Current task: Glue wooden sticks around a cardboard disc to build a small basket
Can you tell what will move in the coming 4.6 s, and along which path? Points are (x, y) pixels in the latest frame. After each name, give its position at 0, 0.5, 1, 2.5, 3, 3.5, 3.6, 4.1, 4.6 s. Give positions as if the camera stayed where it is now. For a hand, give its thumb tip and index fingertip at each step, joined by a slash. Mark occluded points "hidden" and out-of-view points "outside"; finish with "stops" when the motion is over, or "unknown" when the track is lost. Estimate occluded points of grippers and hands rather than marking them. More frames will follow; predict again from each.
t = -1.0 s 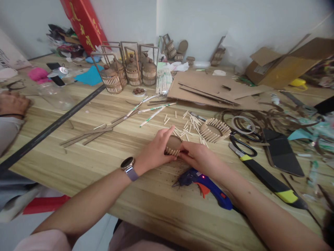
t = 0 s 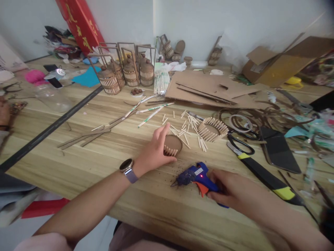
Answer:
blue hot glue gun: (199, 179) (217, 150) (214, 156) (206, 164) stops
right hand: (211, 193)/(213, 191) (216, 166)/(219, 163) (202, 162)/(201, 164) (199, 168)/(195, 166) stops

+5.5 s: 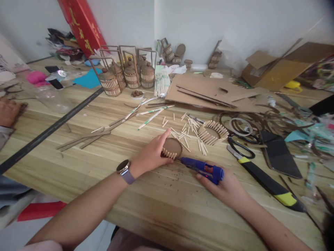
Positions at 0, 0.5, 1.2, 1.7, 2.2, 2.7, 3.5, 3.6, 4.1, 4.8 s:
blue hot glue gun: (206, 169) (203, 181) (199, 185) stops
short wooden stick: hidden hidden (184, 146) (185, 148) (186, 146) (181, 157) stops
right hand: (197, 174)/(195, 173) (202, 184)/(202, 184) (193, 149)/(190, 149) (189, 147)/(188, 150) (190, 150)/(188, 150) (184, 157)/(181, 158) (182, 158)/(180, 159) (181, 158)/(180, 159) (185, 158)/(182, 161) (184, 157)/(181, 159)

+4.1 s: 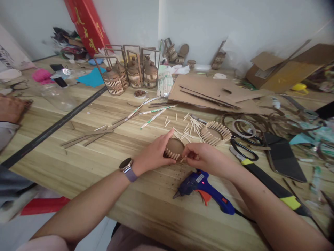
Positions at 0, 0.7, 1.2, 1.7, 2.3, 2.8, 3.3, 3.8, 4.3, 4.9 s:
short wooden stick: hidden hidden hidden hidden (191, 149) (192, 148) (181, 158) stops
right hand: (188, 159)/(184, 161) (186, 157)/(184, 159) (186, 156)/(182, 157) (192, 142)/(193, 145) (196, 146)/(188, 144) (196, 148)/(193, 152) (183, 156)/(182, 158) (182, 156)/(181, 157) (181, 156)/(180, 156) (180, 156)/(181, 154)

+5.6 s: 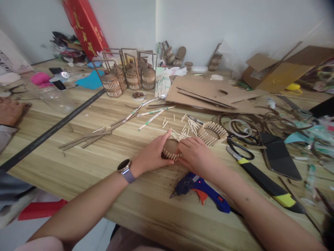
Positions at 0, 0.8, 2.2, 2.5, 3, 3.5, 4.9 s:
blue hot glue gun: (198, 186) (198, 186) (205, 172) (211, 160) (208, 165) (207, 168) (210, 164)
left hand: (173, 164)/(173, 129) (175, 165)/(173, 129) (163, 159)/(179, 145) (165, 160)/(176, 145) (169, 160)/(176, 138) (171, 159)/(172, 128) (172, 161)/(171, 127)
right hand: (177, 155)/(179, 154) (178, 156)/(179, 155) (212, 178)/(212, 174) (205, 170)/(204, 171) (199, 172)/(196, 169) (198, 172)/(193, 167) (199, 167)/(196, 163)

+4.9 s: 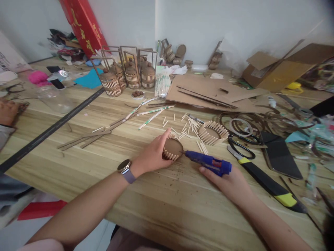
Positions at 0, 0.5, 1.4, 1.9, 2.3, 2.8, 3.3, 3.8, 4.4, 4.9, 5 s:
blue hot glue gun: (211, 164) (200, 183) (215, 172) (218, 168) (214, 168) (213, 169) (212, 169) (217, 165) (198, 183) stops
right hand: (200, 167)/(197, 163) (200, 189)/(198, 187) (207, 183)/(207, 184) (202, 172)/(200, 169) (202, 171)/(201, 172) (201, 171)/(200, 171) (201, 171)/(199, 169) (204, 169)/(203, 169) (198, 175)/(199, 180) (199, 144)/(197, 143) (199, 145)/(194, 143)

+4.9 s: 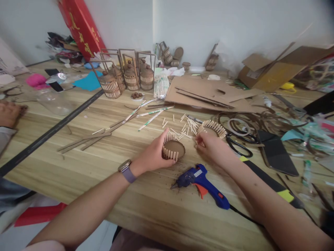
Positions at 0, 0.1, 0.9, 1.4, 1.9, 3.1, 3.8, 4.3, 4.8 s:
blue hot glue gun: (199, 181) (199, 181) (199, 181) (199, 181) (199, 181) (199, 181) (199, 181) (199, 179) (207, 167)
short wooden stick: (197, 145) (197, 144) (183, 159) (180, 159) (179, 159) (179, 159) (179, 159) hidden hidden
right hand: (199, 144)/(196, 143) (199, 145)/(193, 143) (185, 159)/(184, 161) (182, 159)/(180, 161) (181, 159)/(178, 161) (181, 158)/(179, 161) (181, 159)/(177, 156) (205, 193)/(209, 191) (210, 177)/(207, 169)

